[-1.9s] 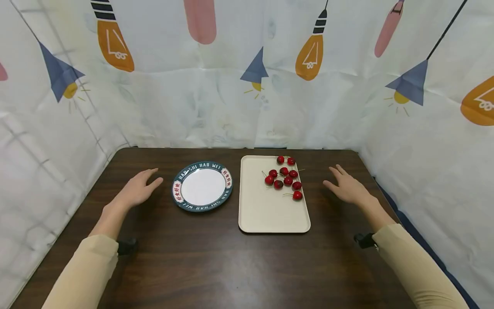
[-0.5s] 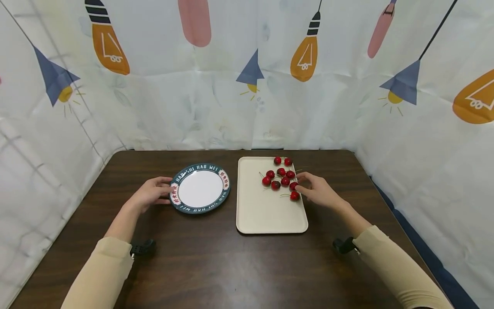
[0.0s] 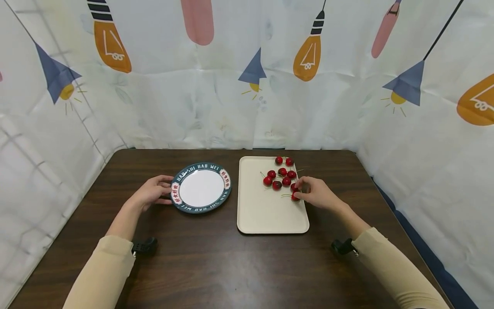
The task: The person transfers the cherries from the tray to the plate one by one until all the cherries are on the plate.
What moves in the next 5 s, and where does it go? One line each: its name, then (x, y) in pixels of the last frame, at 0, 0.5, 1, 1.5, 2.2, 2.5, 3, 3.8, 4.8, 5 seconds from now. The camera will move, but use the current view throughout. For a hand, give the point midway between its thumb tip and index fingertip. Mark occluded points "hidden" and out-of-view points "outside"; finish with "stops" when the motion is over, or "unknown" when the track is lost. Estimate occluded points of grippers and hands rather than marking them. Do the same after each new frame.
red cherry: (295, 197) (294, 198) (292, 199) (288, 193) (274, 188) (269, 187) (262, 185) (247, 185) (230, 189) (212, 193)
right hand: (288, 193) (286, 200) (284, 201) (280, 195) (266, 190) (262, 189) (254, 188) (238, 187) (221, 190) (222, 189)

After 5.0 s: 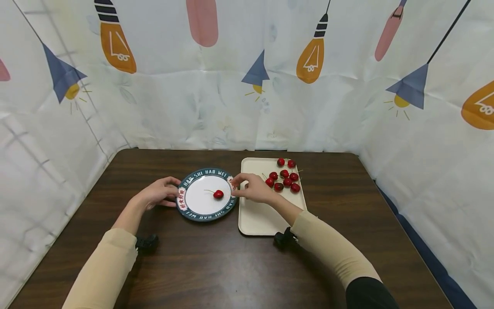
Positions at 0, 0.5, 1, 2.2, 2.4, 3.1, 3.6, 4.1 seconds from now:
right hand: (223, 190) (233, 188) (246, 188) (281, 184) (285, 185) (290, 187) (287, 189) (286, 192)

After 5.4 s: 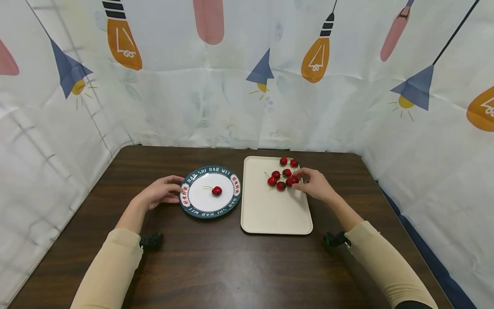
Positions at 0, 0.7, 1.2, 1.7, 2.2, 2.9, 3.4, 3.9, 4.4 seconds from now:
red cherry: (294, 180) (287, 177) (278, 176) (266, 176) (250, 179) (232, 186) (224, 199) stops
right hand: (286, 182) (279, 179) (270, 178) (259, 179) (240, 182) (222, 189) (219, 191) (232, 188) (249, 185)

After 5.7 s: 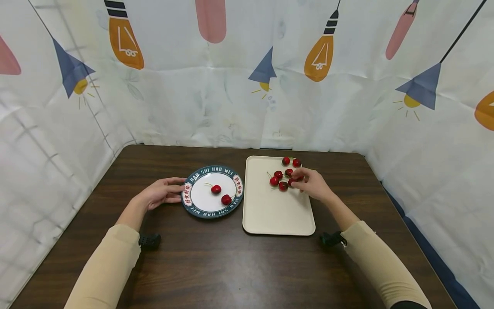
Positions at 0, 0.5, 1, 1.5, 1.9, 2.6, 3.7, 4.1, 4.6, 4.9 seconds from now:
red cherry: (291, 183) (291, 182) (292, 183) (293, 183) (294, 175) (283, 173) (253, 178) (244, 179) (236, 181) (221, 188)
right hand: (285, 181) (285, 181) (284, 184) (284, 184) (286, 177) (275, 174) (243, 180) (233, 181) (225, 183) (227, 182)

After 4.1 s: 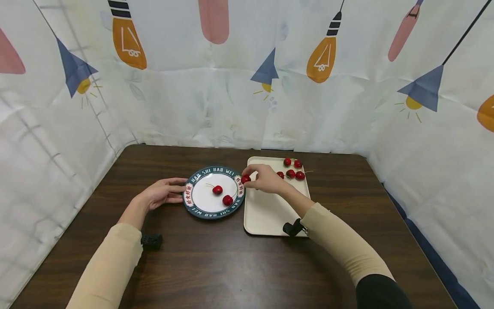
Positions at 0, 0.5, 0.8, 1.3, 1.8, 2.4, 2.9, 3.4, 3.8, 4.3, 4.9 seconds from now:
red cherry: (245, 179) (237, 181) (222, 188) stops
right hand: (235, 182) (227, 184) (229, 183) (240, 182) (258, 179) (278, 177) (289, 176) (293, 174) (292, 178) (291, 178) (286, 174)

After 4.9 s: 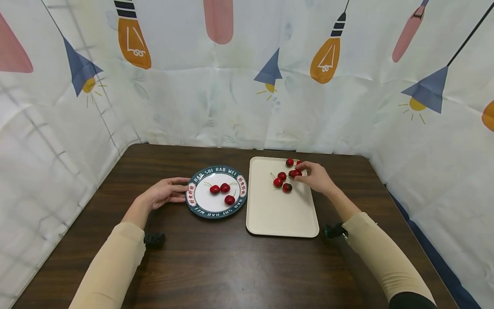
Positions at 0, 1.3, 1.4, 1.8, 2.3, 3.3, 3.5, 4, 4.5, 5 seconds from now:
red cherry: (298, 173) (266, 174) (262, 175) (252, 179) (241, 184) (234, 192) stops
right hand: (288, 174) (256, 175) (254, 176) (243, 181) (231, 186) (236, 182) (242, 181) (264, 178) (284, 173) (289, 172)

